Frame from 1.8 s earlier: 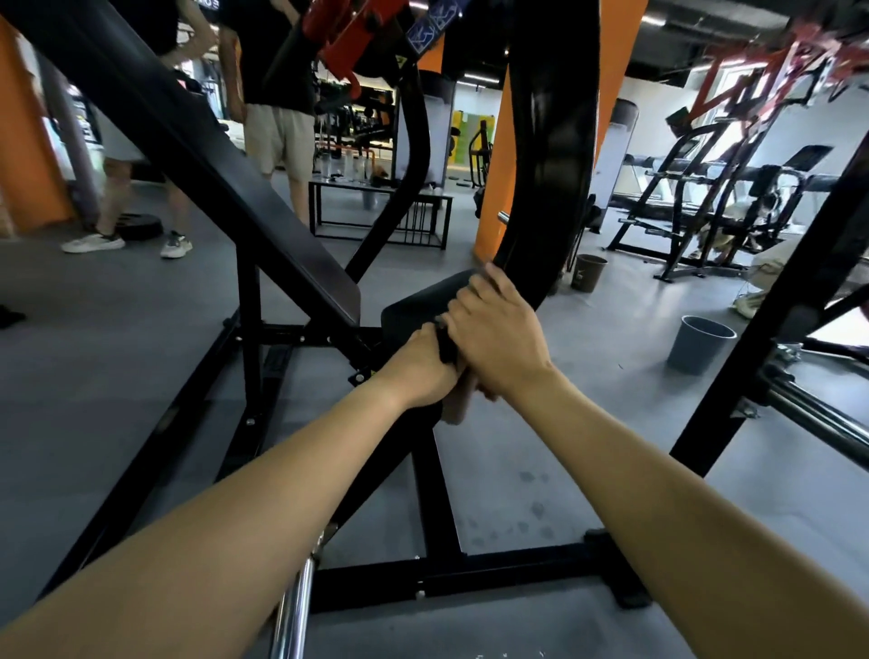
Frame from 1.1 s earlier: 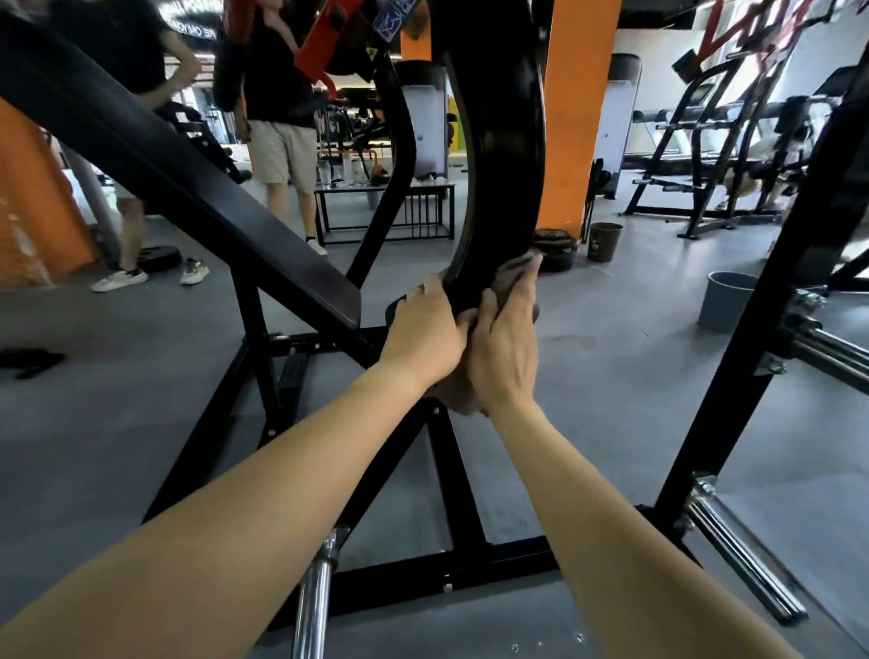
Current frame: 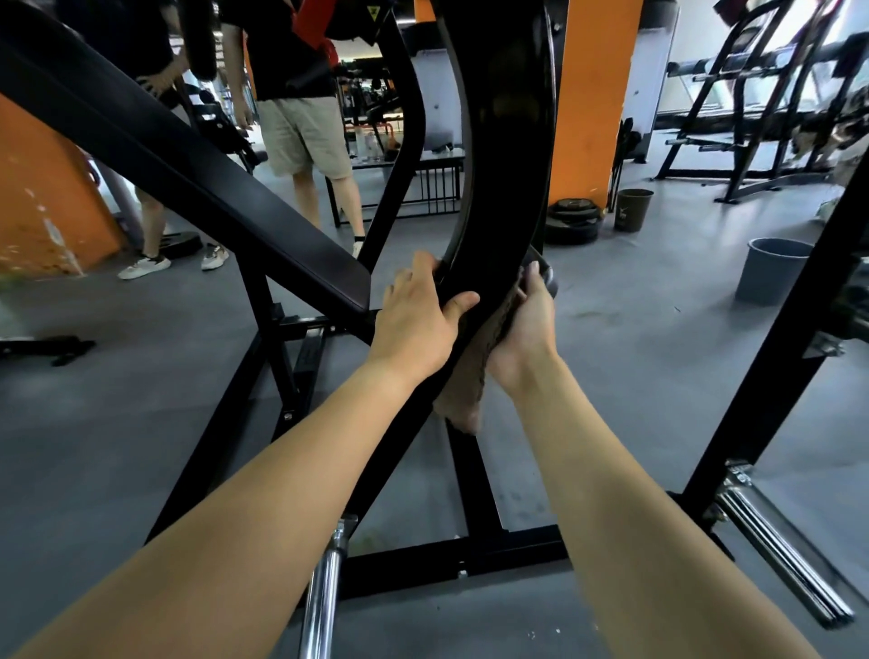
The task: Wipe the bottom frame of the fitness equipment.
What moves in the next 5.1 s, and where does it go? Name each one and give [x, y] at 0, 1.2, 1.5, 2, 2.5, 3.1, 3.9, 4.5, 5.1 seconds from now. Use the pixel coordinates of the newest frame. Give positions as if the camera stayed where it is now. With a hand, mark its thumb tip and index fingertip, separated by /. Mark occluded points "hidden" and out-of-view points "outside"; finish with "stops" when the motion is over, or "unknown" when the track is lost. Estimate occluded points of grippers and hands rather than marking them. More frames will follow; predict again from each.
brown cleaning cloth: [475, 364] [463, 391] [457, 391] [456, 387] [444, 379] [429, 358] [479, 273] [436, 366] [424, 376]
left hand: [476, 290]/[442, 275] [467, 379]/[441, 385] [447, 401]/[434, 391] [437, 397]/[432, 402] [425, 410]/[418, 412] [385, 314]/[380, 307] [458, 270]/[452, 245] [413, 361]/[413, 340] [401, 372]/[404, 352]
right hand: [532, 265]/[480, 270] [489, 323]/[471, 345] [493, 326]/[481, 344] [500, 349]/[490, 339] [474, 338]/[459, 323] [509, 336]/[493, 343] [501, 295]/[485, 284] [474, 343]/[452, 352] [455, 383]/[450, 385]

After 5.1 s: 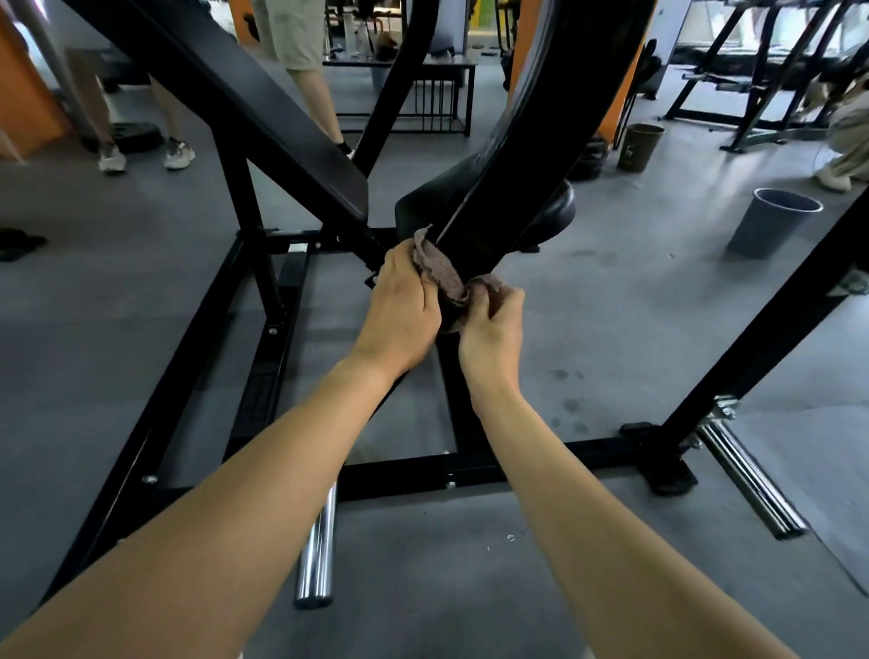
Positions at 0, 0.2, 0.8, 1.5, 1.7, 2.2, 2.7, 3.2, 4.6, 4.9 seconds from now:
brown cleaning cloth: [448, 281] [421, 313] [399, 344] [371, 386] [355, 407] [364, 395] [355, 404] [357, 407] [352, 470] [334, 469]
left hand: [424, 274]/[425, 254] [399, 308]/[402, 286] [375, 341]/[375, 323] [351, 385]/[343, 356] [341, 406]/[334, 374] [352, 391]/[355, 366] [330, 363]/[353, 386] [332, 368]/[350, 368] [331, 461]/[319, 481] [330, 460]/[319, 481]
right hand: [482, 292]/[475, 293] [448, 330]/[434, 328] [403, 376]/[399, 359] [388, 390]/[386, 375] [363, 419]/[354, 407] [381, 407]/[377, 378] [363, 417]/[363, 401] [373, 407]/[365, 401] [357, 461]/[350, 463] [344, 496]/[340, 487]

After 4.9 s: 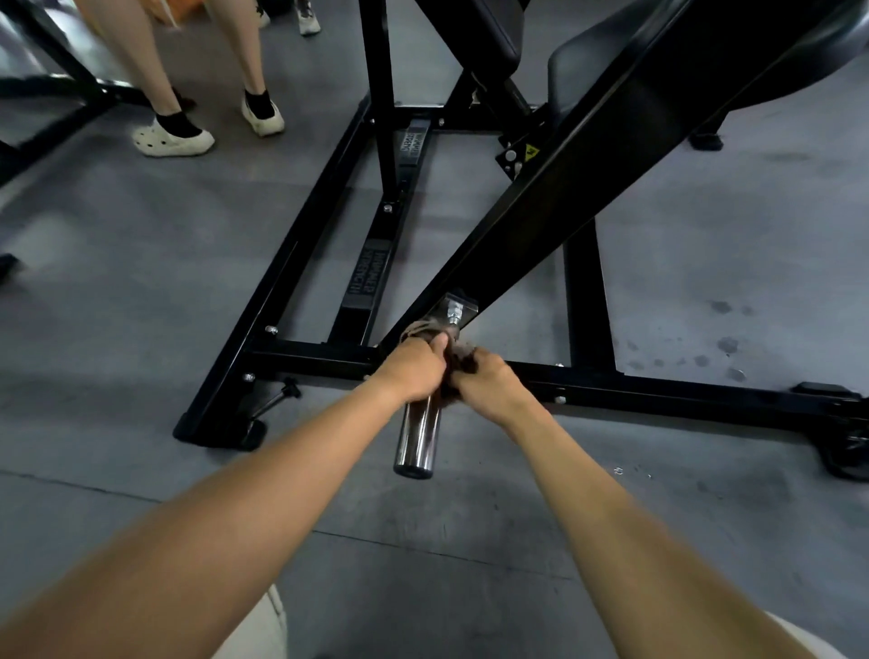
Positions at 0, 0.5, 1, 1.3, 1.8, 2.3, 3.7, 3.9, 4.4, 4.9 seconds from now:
brown cleaning cloth: [445, 348] [452, 387] [451, 397] [456, 402] [461, 462] [554, 421] [530, 364] [535, 376] [575, 362] [550, 372]
left hand: [443, 337]/[427, 358] [453, 360]/[414, 349] [436, 394]/[401, 350] [446, 393]/[404, 349] [432, 423]/[432, 382] [538, 383]/[511, 380] [508, 401]/[520, 367] [506, 400]/[521, 367] [511, 415]/[520, 367] [494, 422]/[484, 391]
right hand: [454, 377]/[450, 368] [466, 406]/[459, 402] [474, 420]/[458, 419] [478, 419]/[468, 416] [467, 416]/[469, 447] [544, 406]/[549, 401] [534, 390]/[540, 364] [529, 388]/[535, 367] [542, 400]/[564, 364] [513, 391]/[535, 367]

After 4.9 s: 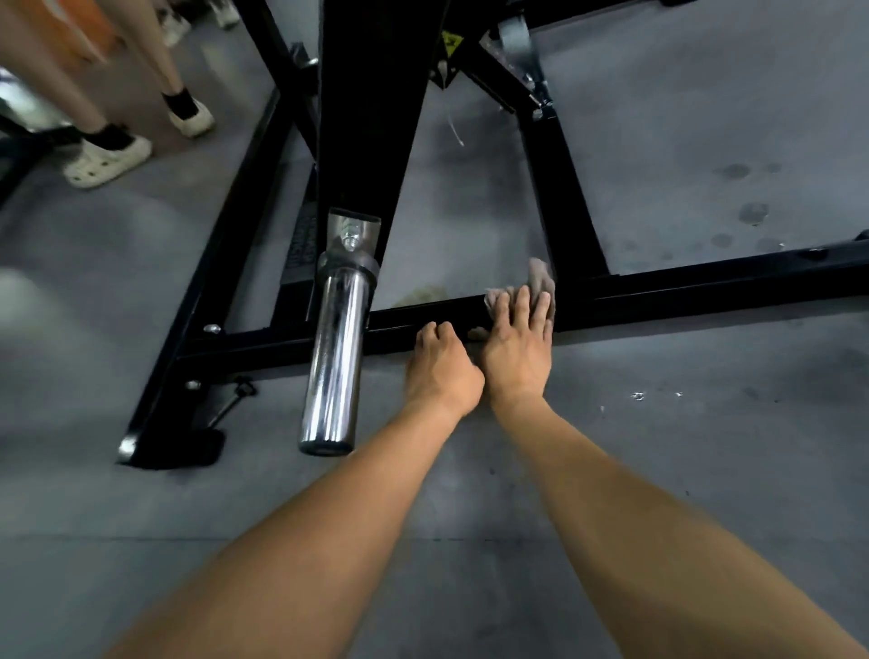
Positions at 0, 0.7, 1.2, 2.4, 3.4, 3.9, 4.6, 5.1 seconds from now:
brown cleaning cloth: [523, 294] [475, 320] [353, 343] [291, 305] [288, 282] [293, 304] [254, 303] [294, 313]
left hand: [461, 368]/[445, 335] [368, 405]/[367, 372] [283, 326]/[282, 316] [249, 346]/[261, 330] [250, 349]/[263, 327] [239, 323]/[244, 329] [233, 307]/[243, 310] [252, 326]/[259, 327]
right hand: [482, 327]/[505, 292] [441, 347]/[447, 329] [328, 344]/[331, 342] [267, 339]/[288, 323] [283, 317]/[284, 306] [262, 331]/[307, 330] [221, 332]/[262, 329] [293, 347]/[299, 306]

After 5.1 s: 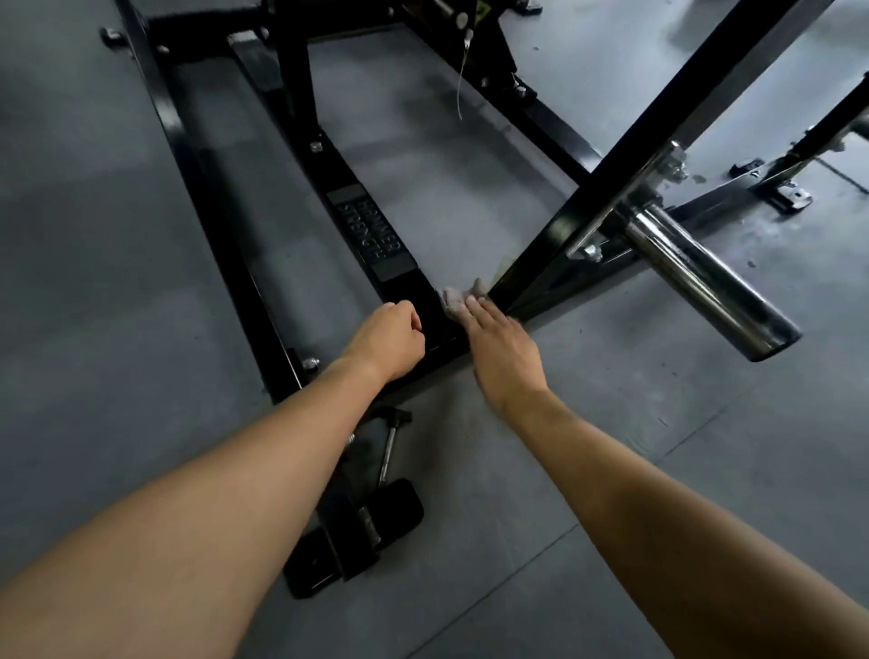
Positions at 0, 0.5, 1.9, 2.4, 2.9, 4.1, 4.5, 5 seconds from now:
brown cleaning cloth: [463, 300] [496, 332] [372, 327] [337, 369] hidden [304, 411] [284, 415] [284, 484]
left hand: [411, 333]/[419, 332] [423, 329]/[412, 333] [316, 340]/[323, 348] [294, 345]/[303, 342] [272, 349]/[293, 331] [216, 369]/[231, 317] [234, 390]/[241, 342] [248, 419]/[259, 386]
right hand: [483, 337]/[464, 292] [489, 344]/[499, 329] [374, 366]/[373, 360] [345, 353]/[357, 366] [321, 389]/[315, 379] [260, 475]/[291, 468] [269, 470]/[265, 431] [326, 535]/[287, 512]

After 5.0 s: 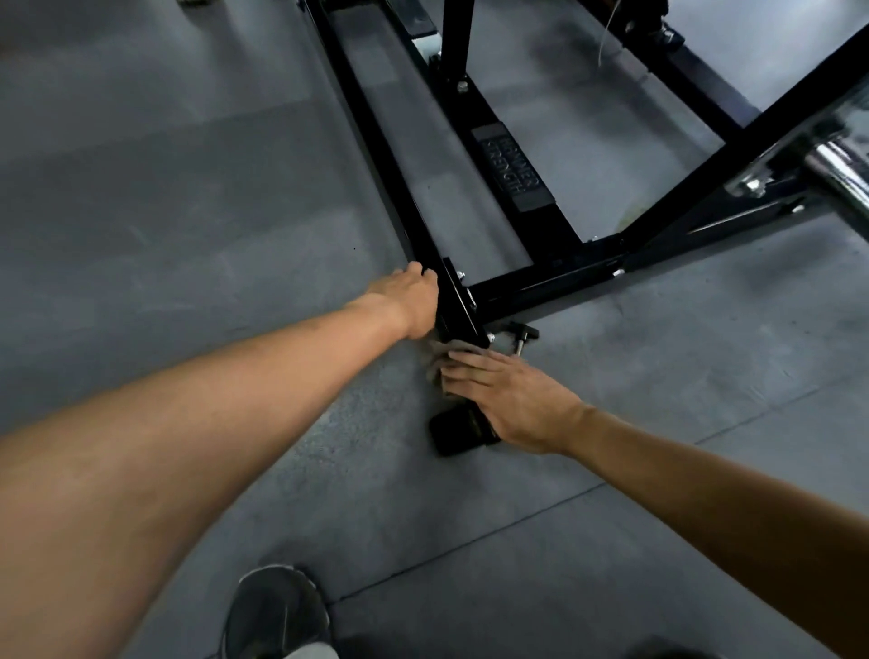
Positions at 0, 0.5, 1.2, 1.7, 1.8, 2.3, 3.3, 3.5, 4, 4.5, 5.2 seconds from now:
brown cleaning cloth: [445, 359] [468, 353] [530, 411] [517, 388] [494, 355] [478, 369] [498, 359] [526, 426] [547, 436] [514, 405] [525, 419]
left hand: [416, 306]/[422, 283] [441, 325]/[450, 290] [442, 318]/[458, 280] [437, 324]/[455, 285] [433, 324]/[453, 283] [422, 336]/[442, 294] [432, 334]/[443, 305] [432, 336]/[443, 308] [430, 336]/[444, 308] [433, 339]/[446, 315] [434, 343]/[449, 310]
right hand: [479, 401]/[444, 383] [491, 380]/[470, 356] [536, 394]/[502, 388] [525, 380]/[511, 395] [504, 370]/[490, 380] [474, 436]/[478, 431] [514, 352]/[494, 360] [529, 389]/[517, 405] [529, 397]/[512, 401] [494, 414]/[495, 385] [535, 405]/[530, 402]

